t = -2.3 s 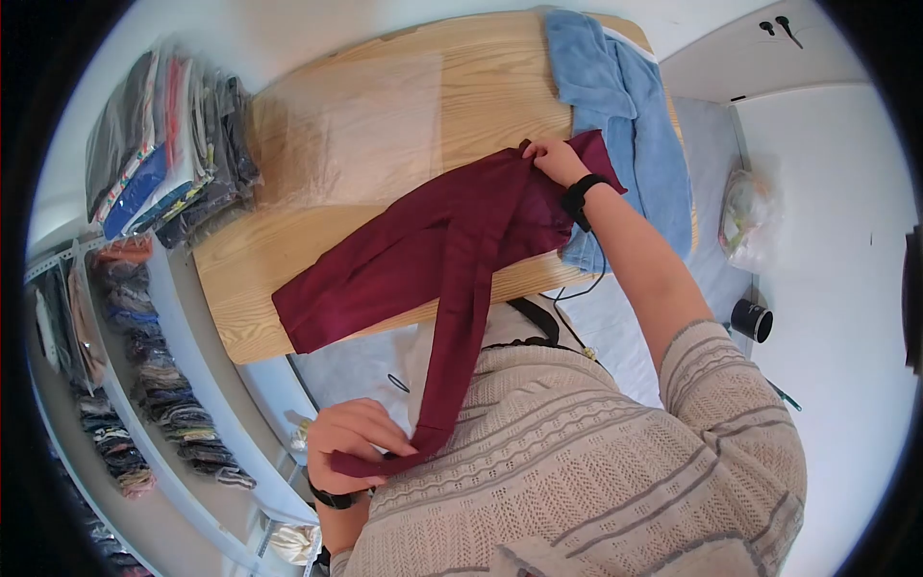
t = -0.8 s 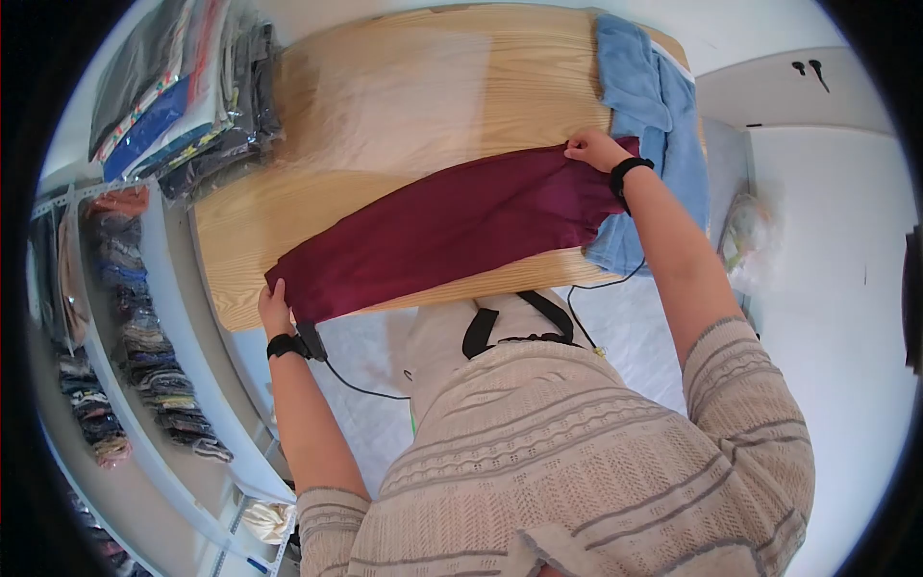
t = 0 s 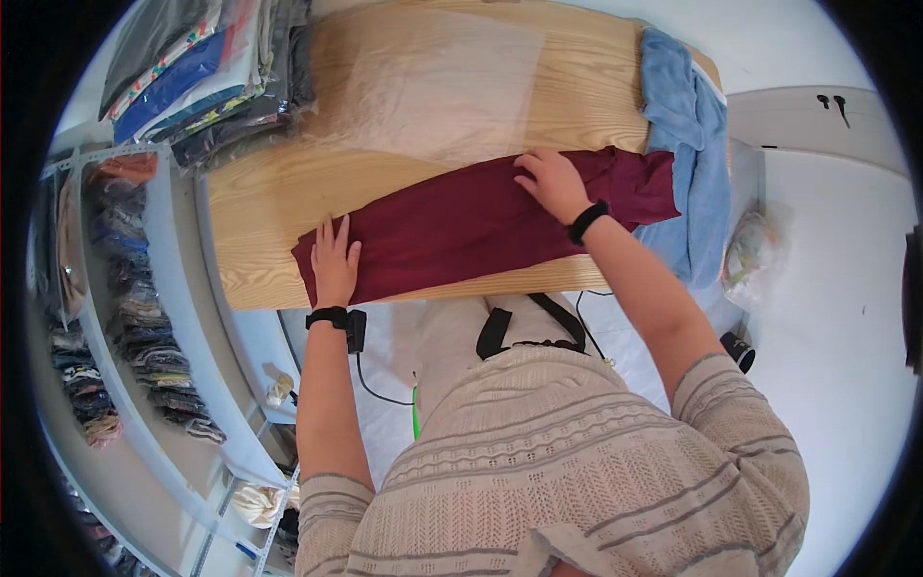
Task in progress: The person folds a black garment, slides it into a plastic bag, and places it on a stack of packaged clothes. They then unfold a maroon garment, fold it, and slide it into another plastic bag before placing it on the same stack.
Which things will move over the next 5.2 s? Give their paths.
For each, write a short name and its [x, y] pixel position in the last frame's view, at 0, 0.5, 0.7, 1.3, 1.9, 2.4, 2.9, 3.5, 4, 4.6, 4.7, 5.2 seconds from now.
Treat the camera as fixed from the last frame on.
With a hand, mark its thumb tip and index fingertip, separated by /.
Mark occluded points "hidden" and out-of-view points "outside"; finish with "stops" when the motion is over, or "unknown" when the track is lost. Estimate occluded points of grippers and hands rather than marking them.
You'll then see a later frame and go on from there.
maroon garment: [476, 221] [470, 219] [471, 218] [484, 222] [454, 228] [411, 236] [404, 234] [396, 235] [440, 226] [471, 216] stops
left hand: [357, 243]/[345, 215] [328, 254]/[312, 228] [322, 255]/[307, 230] [364, 248]/[342, 218] [390, 264]/[375, 231] [301, 288]/[268, 287] [283, 267]/[288, 258] [275, 278]/[281, 261] [337, 247]/[335, 224] [358, 245]/[341, 230] [362, 250]/[352, 237] [387, 247]/[392, 236]
right hand: [519, 179]/[520, 164] [619, 183]/[642, 175] [631, 202]/[667, 204] [627, 192]/[633, 179] [548, 257]/[550, 226] [497, 248]/[491, 211] [502, 243]/[500, 206] [384, 264]/[383, 230] [424, 256]/[425, 228] [480, 221]/[494, 214] [478, 223]/[492, 212] [470, 247]/[482, 222]

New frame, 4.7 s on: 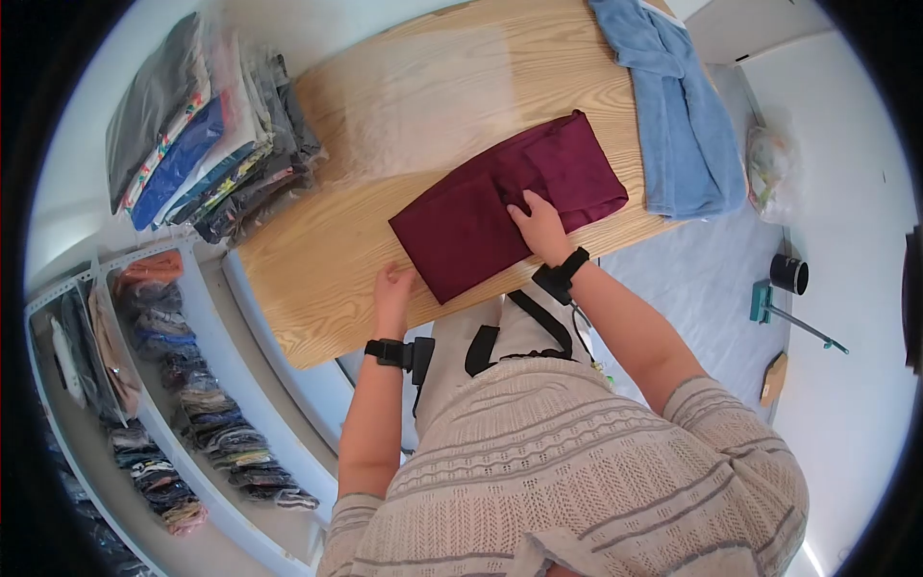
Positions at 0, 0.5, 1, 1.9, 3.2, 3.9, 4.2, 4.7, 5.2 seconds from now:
maroon garment: [502, 205] [504, 204] [553, 183] [543, 182] [679, 197] [668, 245] [669, 242] [657, 235] [616, 246]
clear plastic bag: [415, 105] [415, 105] [415, 105] [415, 105] [441, 122] [446, 130] [445, 131] [446, 136] [450, 139]
left hand: [410, 268]/[397, 261] [434, 253]/[436, 244] [581, 191]/[571, 185] [516, 199]/[494, 209] [485, 209]/[460, 191] [470, 216]/[455, 190] [443, 243]/[445, 217] [460, 244]/[455, 216] [450, 223]/[464, 204]
right hand: [512, 207]/[521, 195] [512, 229]/[515, 203] [585, 233]/[574, 215] [589, 156]/[600, 155] [694, 196]/[686, 182] [694, 249]/[686, 234] [693, 246]/[687, 231] [682, 239]/[674, 222] [644, 265]/[636, 234]

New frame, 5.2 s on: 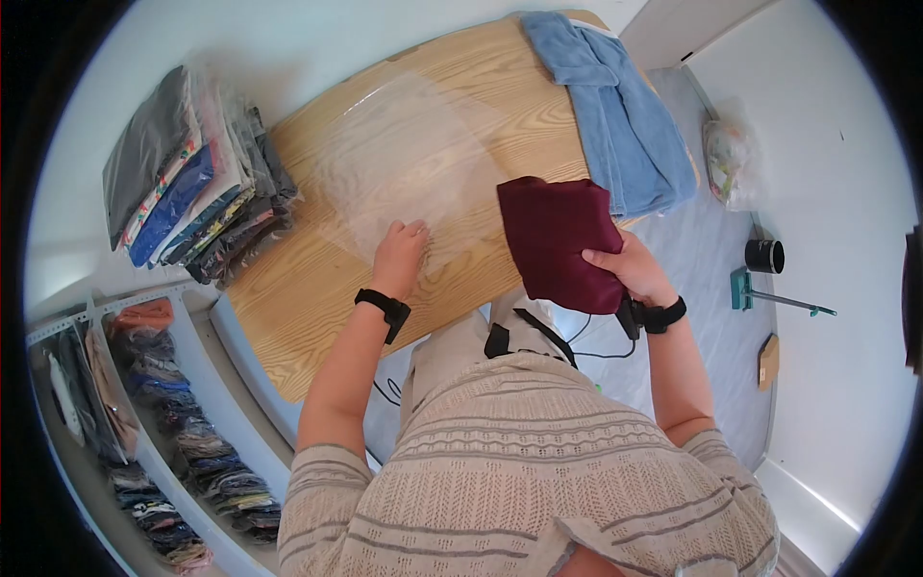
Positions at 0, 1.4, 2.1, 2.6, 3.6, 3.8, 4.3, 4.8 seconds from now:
maroon garment: [560, 241] [491, 245] [452, 215] [444, 205] [408, 145] [402, 130] [405, 135] [402, 142]
clear plastic bag: [410, 173] [401, 177] [403, 152] [406, 141] [390, 135] [390, 132] [397, 138] [391, 139]
left hand: [415, 247]/[426, 228] [425, 248]/[435, 213] [422, 281]/[420, 266] [407, 264]/[402, 245] [411, 261]/[405, 248] [410, 262]/[404, 249] [362, 221]/[355, 225] [347, 212]/[350, 213]
right hand: [586, 252]/[577, 228] [544, 257]/[506, 258] [489, 251]/[459, 230] [462, 224]/[439, 213] [417, 164]/[387, 152] [415, 163]/[395, 125] [465, 131]/[473, 140] [461, 106]/[459, 113]

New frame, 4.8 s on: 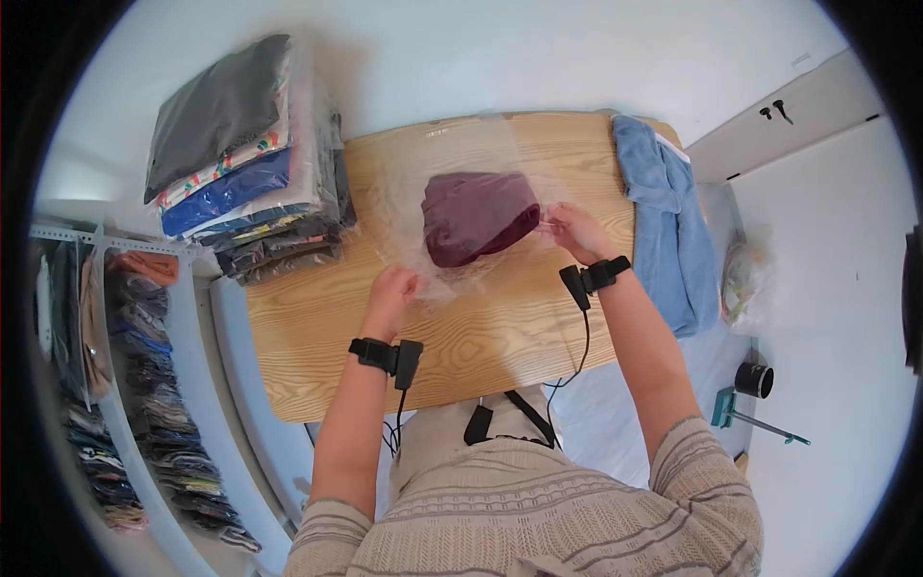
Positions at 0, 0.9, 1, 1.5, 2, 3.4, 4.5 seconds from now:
maroon garment: [479, 216] [482, 253] [482, 253] [486, 257] [486, 257] [487, 236] [513, 304]
clear plastic bag: [470, 211] [492, 293] [490, 292] [493, 294] [497, 287] [483, 265] [483, 301]
left hand: [408, 270]/[411, 272] [422, 364]/[420, 364] [420, 356]/[415, 350] [466, 385]/[488, 363] [468, 369]/[475, 346] [473, 398]/[480, 373] [407, 341]/[408, 351]
right hand: [551, 206]/[545, 212] [577, 339]/[578, 342] [571, 321]/[574, 318] [506, 400]/[503, 395] [491, 334]/[482, 330] [498, 266]/[500, 265] [558, 316]/[563, 309]

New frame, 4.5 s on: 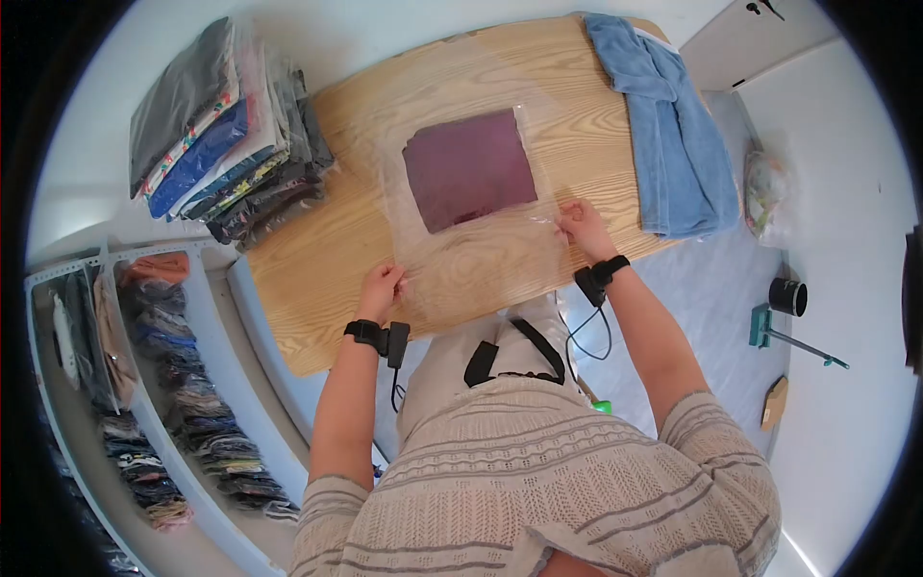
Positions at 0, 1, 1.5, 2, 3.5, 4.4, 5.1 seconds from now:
maroon garment: [469, 169] [469, 169] [469, 169] [460, 176] [443, 136] [448, 144] [452, 146]
clear plastic bag: [472, 209] [477, 221] [474, 196] [470, 190] [464, 181] stops
left hand: [400, 265]/[402, 275] [402, 259]/[406, 267] [402, 234]/[405, 257] [454, 212]/[456, 186] [457, 185]/[454, 154] [463, 203]/[452, 170] [462, 201]/[453, 169]
right hand: [557, 214]/[562, 208] [559, 232]/[554, 231] [562, 203]/[568, 202] [470, 208]/[467, 177] [464, 185]/[460, 158] [481, 190]/[469, 161] [513, 203]/[496, 175]

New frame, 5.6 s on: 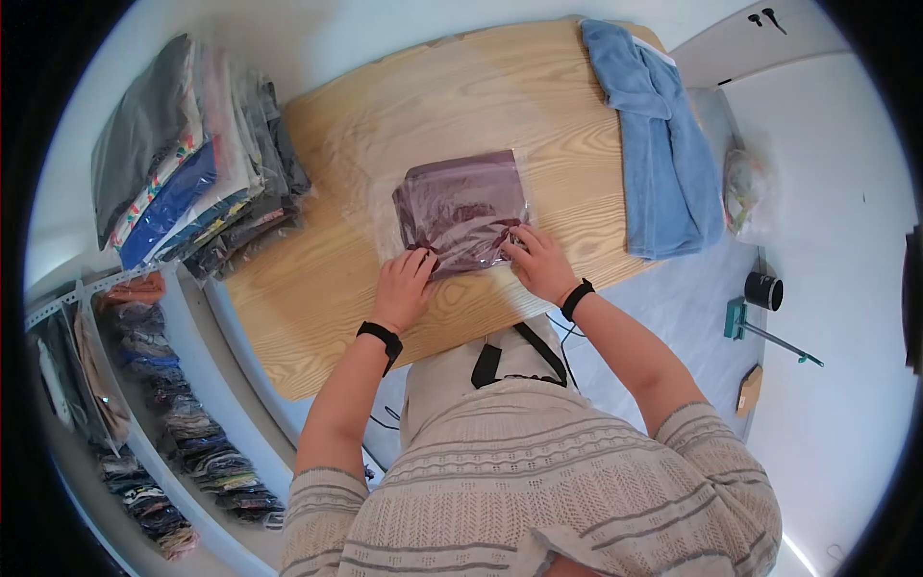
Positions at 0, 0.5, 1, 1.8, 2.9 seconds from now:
maroon garment: [461, 211] [467, 196] [477, 284] [474, 275] [481, 316]
clear plastic bag: [456, 211] [461, 196] [471, 284] [465, 276] [472, 320]
left hand: [433, 287]/[434, 257] [421, 233]/[421, 224] [394, 238]/[391, 226] [408, 306]/[397, 308] [381, 366]/[376, 373]
right hand: [520, 266]/[507, 245] [539, 230]/[532, 213] [534, 227]/[530, 214] [528, 285]/[526, 286] [568, 275]/[560, 280]

